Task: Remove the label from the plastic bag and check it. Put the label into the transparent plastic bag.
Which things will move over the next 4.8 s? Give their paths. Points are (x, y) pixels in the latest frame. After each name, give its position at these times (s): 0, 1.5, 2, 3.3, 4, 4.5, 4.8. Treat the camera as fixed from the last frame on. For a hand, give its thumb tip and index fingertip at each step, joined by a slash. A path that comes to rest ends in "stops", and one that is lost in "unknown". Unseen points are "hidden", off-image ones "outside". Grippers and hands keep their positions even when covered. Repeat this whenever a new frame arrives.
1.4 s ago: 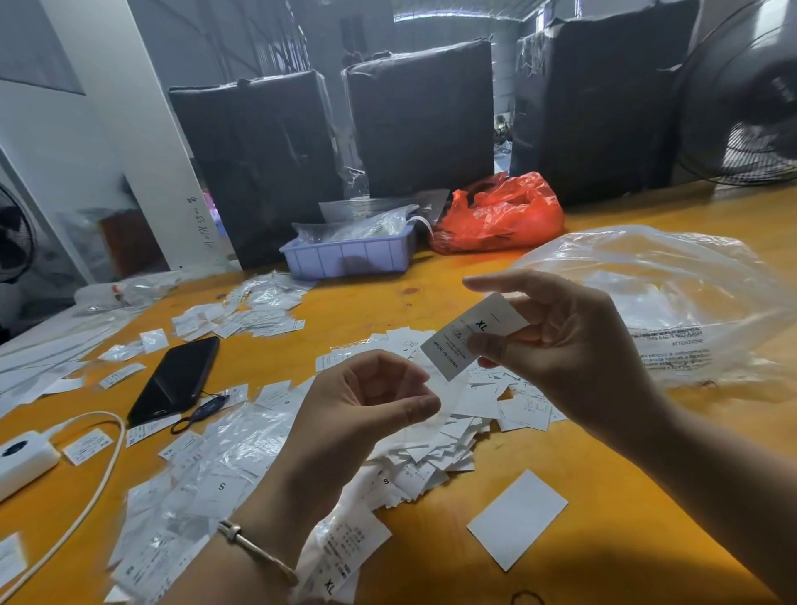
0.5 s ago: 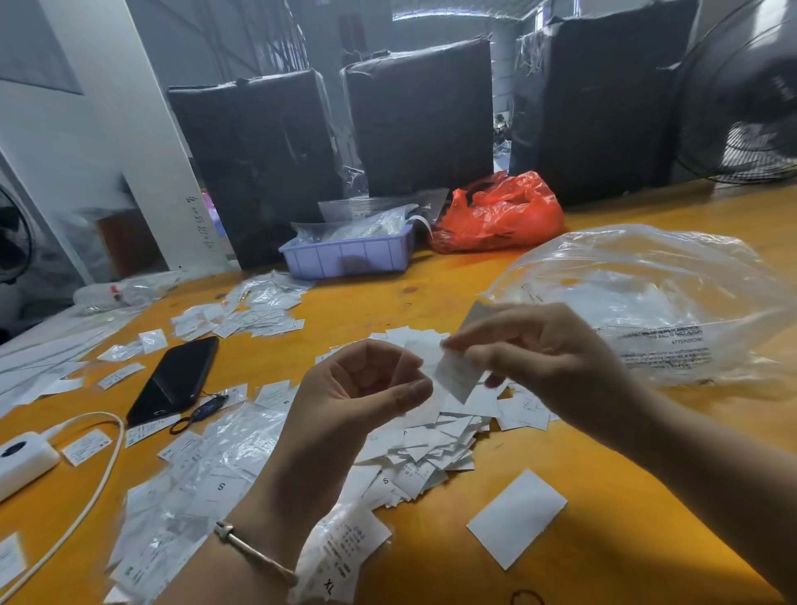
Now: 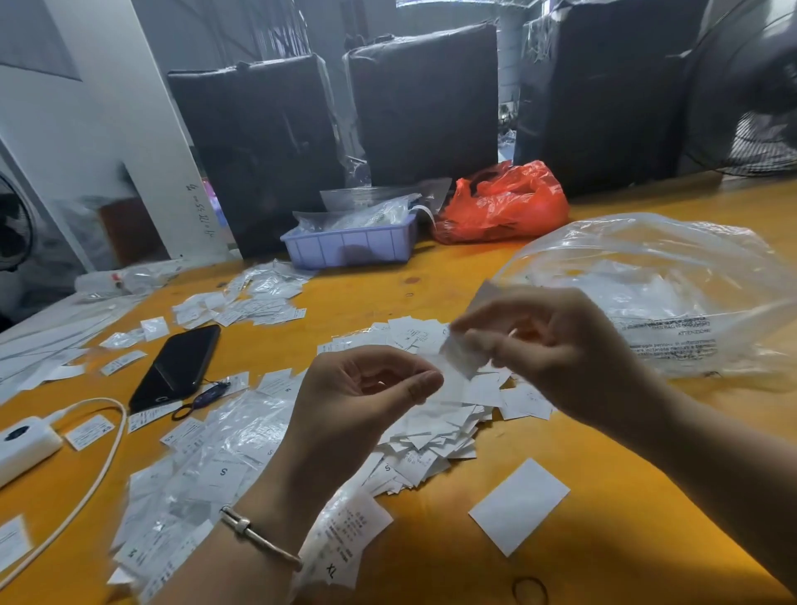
white XL size label: (473, 334) (440, 370) (412, 400) hidden hidden hidden hidden
small transparent plastic sleeve: (448, 377) (439, 374) (412, 402) hidden hidden hidden hidden
small transparent plastic sleeve: hidden hidden hidden hidden hidden (579, 292) (524, 307)
left hand: (442, 381)/(440, 375) (441, 377)/(442, 381) (431, 368)/(435, 370) (352, 377)/(354, 372) (389, 389)/(399, 388) (393, 390)/(402, 390) (424, 376)/(414, 364)
right hand: (465, 333)/(448, 322) (462, 339)/(453, 330) (445, 377)/(435, 336) (585, 310)/(582, 277) (574, 305)/(571, 301) (580, 285)/(579, 284) (528, 287)/(541, 287)

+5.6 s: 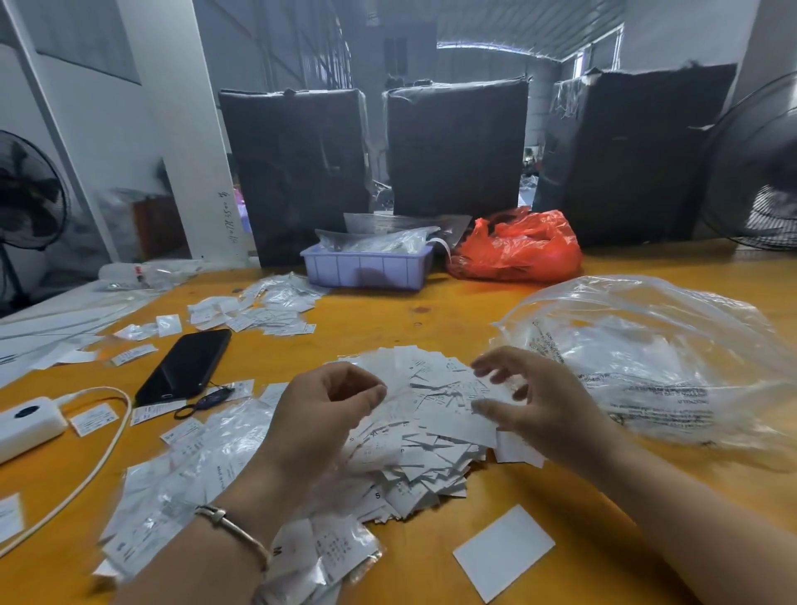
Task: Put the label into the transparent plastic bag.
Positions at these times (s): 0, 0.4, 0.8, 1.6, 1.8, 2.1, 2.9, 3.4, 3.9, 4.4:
white M size label: (458, 423) (470, 427) (479, 390) (441, 391) (446, 397) (458, 412) (472, 373) (466, 411) (438, 400) (426, 411)
small transparent plastic sleeve: (386, 378) (383, 372) (390, 376) (426, 402) (431, 407) (441, 427) (431, 423) (437, 438) (435, 410) (426, 414)
left hand: (381, 389)/(386, 394) (381, 386)/(379, 381) (399, 387)/(398, 380) (433, 413)/(420, 413) (440, 430)/(417, 430) (441, 434)/(439, 431) (434, 426)/(428, 415) (442, 437)/(438, 429) (432, 413)/(434, 411) (432, 410)/(434, 407)
right hand: (469, 401)/(467, 368) (442, 441)/(444, 423) (481, 386)/(483, 390) (440, 414)/(433, 419) (438, 418)/(440, 422) (450, 430)/(451, 434) (470, 383)/(462, 378) (468, 411)/(461, 413) (468, 387)/(462, 378) (459, 391)/(449, 376)

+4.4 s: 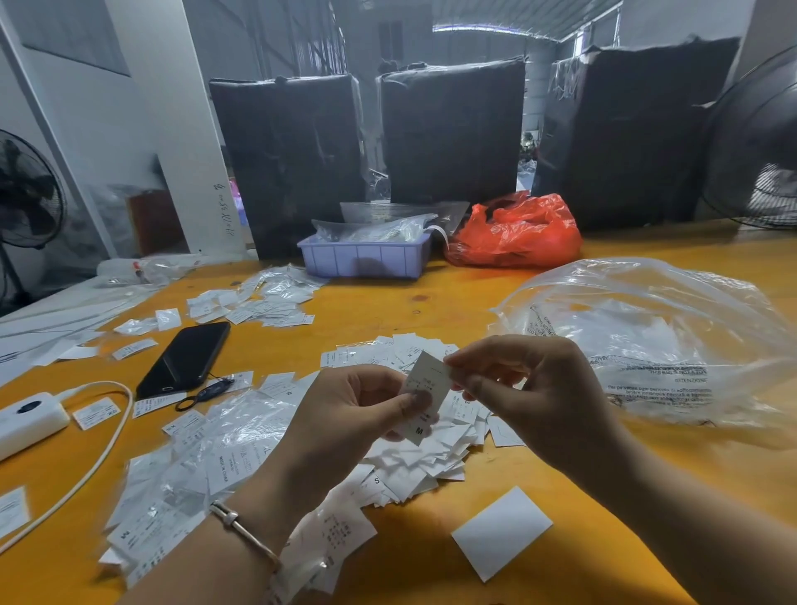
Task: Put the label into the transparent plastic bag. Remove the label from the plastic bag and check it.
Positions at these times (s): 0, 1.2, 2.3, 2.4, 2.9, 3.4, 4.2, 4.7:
white M size label: (422, 397) (423, 428) (434, 410) (429, 410) (420, 420) (417, 418) hidden hidden
small transparent plastic sleeve: (422, 399) (423, 428) (434, 410) (429, 410) (420, 420) (417, 418) (281, 440) hidden
left hand: (428, 395)/(430, 392) (441, 419)/(434, 391) (418, 391)/(419, 407) (416, 388)/(418, 404) (411, 382)/(417, 397) (408, 371)/(418, 387) (265, 393)/(298, 408) (424, 442)/(421, 402)
right hand: (454, 375)/(444, 361) (450, 394)/(435, 381) (457, 382)/(448, 374) (453, 387)/(443, 378) (457, 393)/(439, 388) (450, 397)/(441, 383) (576, 366)/(578, 340) (586, 350)/(581, 342)

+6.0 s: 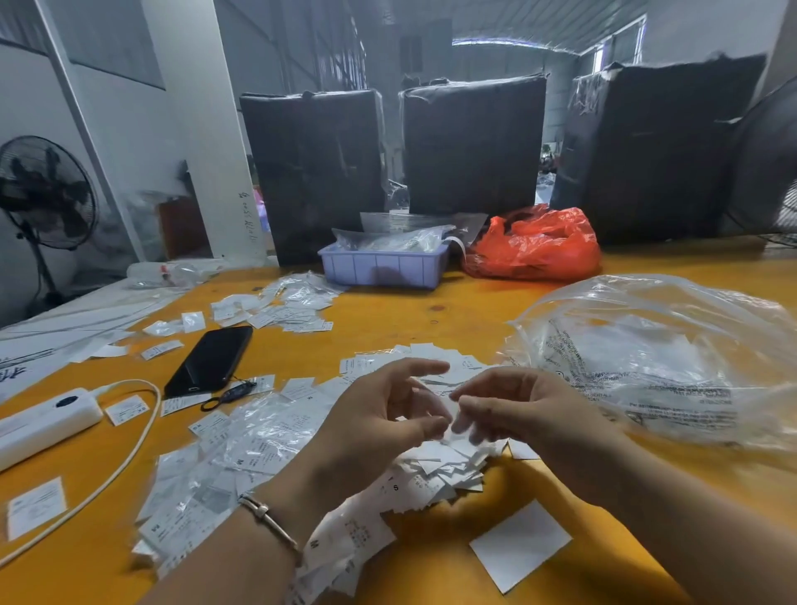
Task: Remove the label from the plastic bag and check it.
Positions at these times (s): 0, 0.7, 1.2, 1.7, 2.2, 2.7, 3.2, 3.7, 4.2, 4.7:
white printed size label: hidden (492, 421) (495, 401) (483, 431) (503, 366) (485, 368) (483, 394) (463, 389) (458, 395) (440, 414)
small transparent plastic sleeve: (445, 412) (423, 400) (433, 375) (457, 406) (441, 417) (454, 418) (458, 422) (457, 403) (456, 400) (440, 414)
left hand: (441, 424)/(446, 366) (413, 399)/(416, 377) (421, 407)/(411, 340) (454, 416)/(457, 402) (435, 406)/(433, 408) (455, 420)/(444, 411) (454, 418)/(448, 413) (451, 409)/(450, 409) (454, 407)/(453, 405) (451, 405)/(452, 400)
right hand: (464, 405)/(454, 403) (457, 428)/(460, 405) (511, 375)/(484, 379) (459, 416)/(457, 410) (498, 364)/(500, 348) (488, 376)/(477, 360) (483, 388)/(473, 391) (486, 374)/(480, 358) (484, 377)/(480, 371) (478, 401)/(465, 390)

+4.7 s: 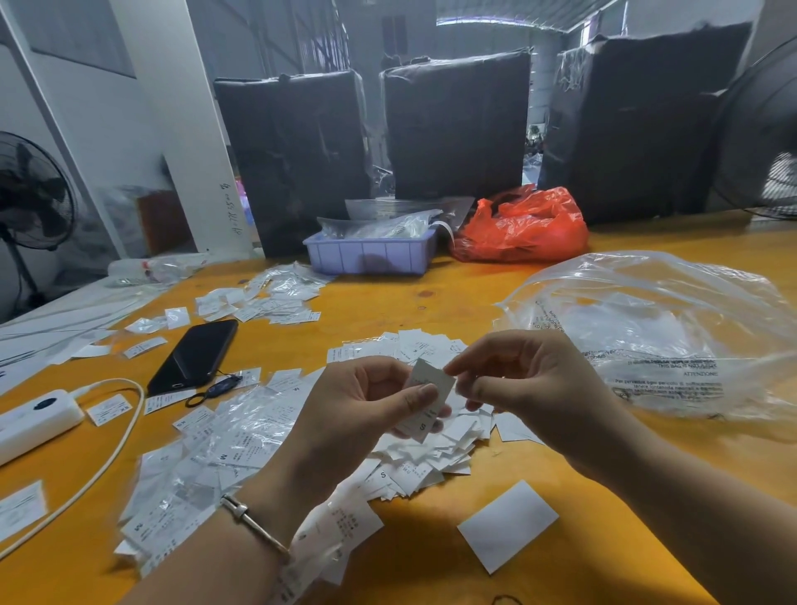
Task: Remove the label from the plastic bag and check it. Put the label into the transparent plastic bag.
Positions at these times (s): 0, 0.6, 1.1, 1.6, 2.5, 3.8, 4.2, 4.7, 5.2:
white printed size label: (423, 399) (418, 410) (430, 425) (397, 401) hidden hidden hidden hidden hidden
small transparent plastic sleeve: (423, 399) (418, 410) (430, 422) (400, 401) hidden hidden hidden hidden hidden
white S size label: hidden hidden hidden hidden hidden hidden hidden (458, 403) (457, 383)
small transparent plastic sleeve: hidden hidden hidden hidden hidden (451, 387) (384, 362) (376, 355) (395, 379)
left hand: (434, 389)/(437, 385) (439, 391)/(437, 352) (442, 403)/(432, 385) (394, 370)/(401, 367) (292, 384)/(318, 389) (441, 398)/(419, 335) (368, 349)/(366, 356) (377, 352)/(362, 358) (400, 387)/(395, 373)
right hand: (462, 385)/(447, 374) (458, 391)/(450, 365) (447, 384)/(453, 390) (504, 333)/(494, 339) (599, 338)/(581, 342) (473, 374)/(471, 374) (431, 410)/(421, 363) (435, 408)/(437, 408) (473, 366)/(465, 340)

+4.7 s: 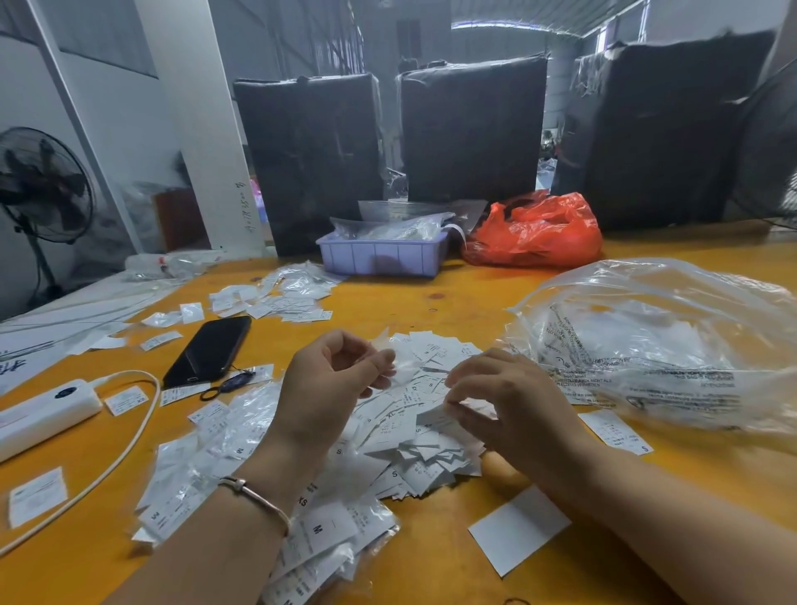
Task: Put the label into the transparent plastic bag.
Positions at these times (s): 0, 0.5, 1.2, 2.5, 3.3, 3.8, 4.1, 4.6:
white S size label: (471, 405) (470, 386) (499, 371) (479, 352) (488, 349) (496, 349) (497, 351) (490, 359)
small transparent plastic sleeve: (390, 355) (409, 380) (423, 381) (438, 397) stops
left hand: (391, 353)/(376, 358) (414, 387)/(409, 373) (419, 387)/(415, 370) (444, 407)/(428, 388) (446, 405)/(426, 392) (445, 399)/(422, 388) stops
right hand: (447, 410)/(449, 410) (487, 370)/(479, 344) (500, 358)/(487, 350) (478, 351)/(472, 355) (487, 346)/(478, 350) (493, 344)/(487, 348) (489, 345)/(490, 347) (488, 358)/(487, 370)

